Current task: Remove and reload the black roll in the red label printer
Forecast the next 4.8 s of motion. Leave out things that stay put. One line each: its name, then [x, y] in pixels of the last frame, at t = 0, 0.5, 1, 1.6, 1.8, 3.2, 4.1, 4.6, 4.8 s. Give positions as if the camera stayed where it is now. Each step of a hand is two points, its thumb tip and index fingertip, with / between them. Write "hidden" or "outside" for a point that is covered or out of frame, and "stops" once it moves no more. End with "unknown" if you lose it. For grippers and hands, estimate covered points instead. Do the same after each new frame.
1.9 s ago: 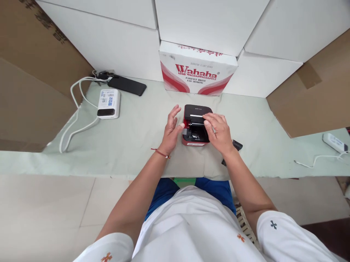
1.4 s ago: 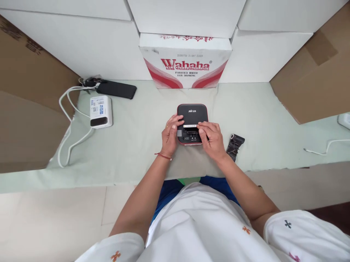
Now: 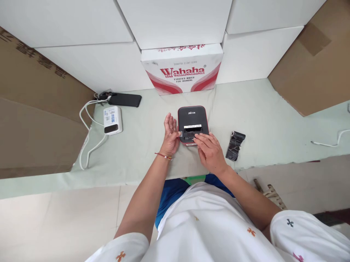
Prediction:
black ribbon roll: hidden [192, 123] [204, 132] [217, 141] [215, 136] [209, 114] stops
black ribbon roll: [236, 142] [236, 142] [236, 142] [236, 142] [236, 142] [192, 120] stops
left hand: [181, 130]/[169, 113] [174, 128]/[171, 121] [164, 125]/[163, 119] [164, 126]/[163, 119] [165, 127]/[163, 119] [163, 127]/[162, 119] [169, 134]/[170, 123] [192, 146]/[199, 135] [192, 148]/[199, 136]
right hand: [200, 147]/[191, 139] [197, 128]/[193, 127] unknown

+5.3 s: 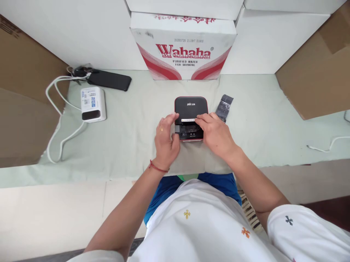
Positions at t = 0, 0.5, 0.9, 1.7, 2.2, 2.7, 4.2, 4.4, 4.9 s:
black ribbon roll: [223, 111] [223, 111] [223, 111] [223, 111] [223, 111] [223, 111] [246, 113] [226, 113] [189, 114]
black ribbon roll: hidden hidden hidden [189, 116] [194, 119] [226, 137] [212, 154] stops
left hand: [175, 133]/[178, 114] [176, 122]/[173, 110] [180, 124]/[160, 100] [153, 107]/[145, 96] [149, 114]/[148, 105] stops
right hand: [204, 125]/[192, 124] [204, 129]/[189, 125] [202, 149]/[186, 141] [196, 113]/[191, 113] [197, 123]/[195, 118] [228, 126]/[226, 122] [246, 107]/[228, 110] unknown

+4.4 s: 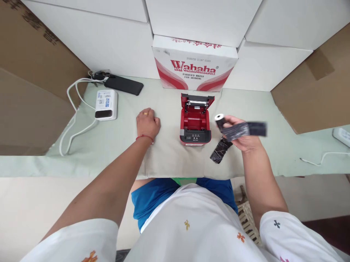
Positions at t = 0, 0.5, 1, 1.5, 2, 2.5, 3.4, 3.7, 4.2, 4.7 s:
black ribbon roll: [227, 121] [193, 120] [193, 120] [193, 122] [193, 122] [193, 122] [193, 122] [193, 122] [193, 122] [190, 122]

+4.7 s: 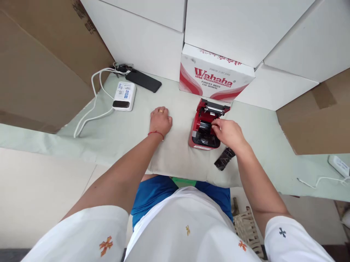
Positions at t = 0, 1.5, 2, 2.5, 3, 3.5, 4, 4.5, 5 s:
black ribbon roll: [205, 127] [226, 145] stops
black ribbon roll: [226, 156] [229, 152] [227, 134] [204, 125] [207, 129] stops
left hand: [169, 116]/[170, 111] [169, 116]/[169, 110] [169, 117]/[170, 110] [169, 117]/[170, 110] [168, 117]/[170, 111] [190, 117]/[192, 110] [198, 126]/[196, 110] [197, 131]/[196, 117] [196, 131]/[194, 116]
right hand: [215, 126]/[211, 125] [232, 156]/[230, 151] [230, 138]/[223, 131] [210, 127]/[205, 122] [223, 110]/[222, 99] [219, 132]/[211, 126] [217, 139]/[212, 132] [217, 132]/[212, 130] [212, 149]/[204, 149]

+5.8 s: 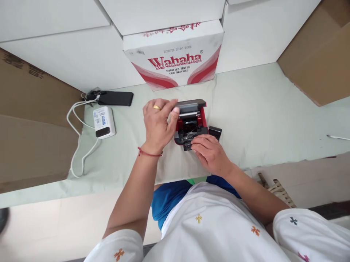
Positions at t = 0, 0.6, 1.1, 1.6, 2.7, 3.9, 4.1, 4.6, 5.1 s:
black ribbon roll: [215, 133] [215, 133] [215, 133] [215, 133] [215, 133] [225, 136] [198, 123] [189, 120] [190, 124]
black ribbon roll: [190, 126] hidden hidden hidden [187, 121] [228, 136] [237, 139] stops
left hand: [180, 112]/[180, 101] [193, 133]/[195, 126] [181, 133]/[178, 116] [177, 134]/[164, 112] [177, 134]/[169, 116] [175, 135]/[169, 114] [175, 132]/[169, 113] [176, 134]/[168, 114] [177, 134]/[170, 114]
right hand: [196, 149]/[189, 151] [195, 150]/[188, 149] [196, 151]/[187, 151] [197, 151]/[188, 152] [191, 124]/[188, 120] [227, 132]/[224, 128] [202, 126]/[197, 121] [186, 115]/[189, 114] [193, 149]/[184, 142]

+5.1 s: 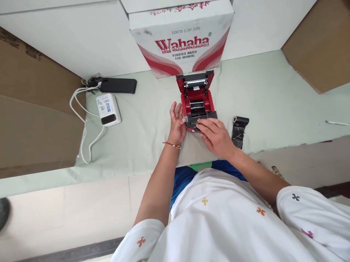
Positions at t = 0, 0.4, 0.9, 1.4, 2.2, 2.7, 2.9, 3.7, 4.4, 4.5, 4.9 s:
black ribbon roll: [197, 106] [197, 106] [197, 106] [197, 106] [197, 106] [197, 106] [206, 112] [228, 126] [221, 134] stops
black ribbon roll: [240, 125] [240, 125] [240, 125] [240, 125] [240, 125] [240, 125] [240, 125] [240, 125] [239, 129] [239, 125] [196, 104]
left hand: [185, 119]/[176, 101] [186, 116]/[176, 97] [176, 92]/[183, 92] [186, 111]/[188, 112] unknown
right hand: [202, 132]/[193, 127] [205, 137]/[193, 127] [205, 136]/[193, 128] [205, 135]/[195, 127] [205, 135]/[194, 127] [211, 110]/[202, 111] unknown

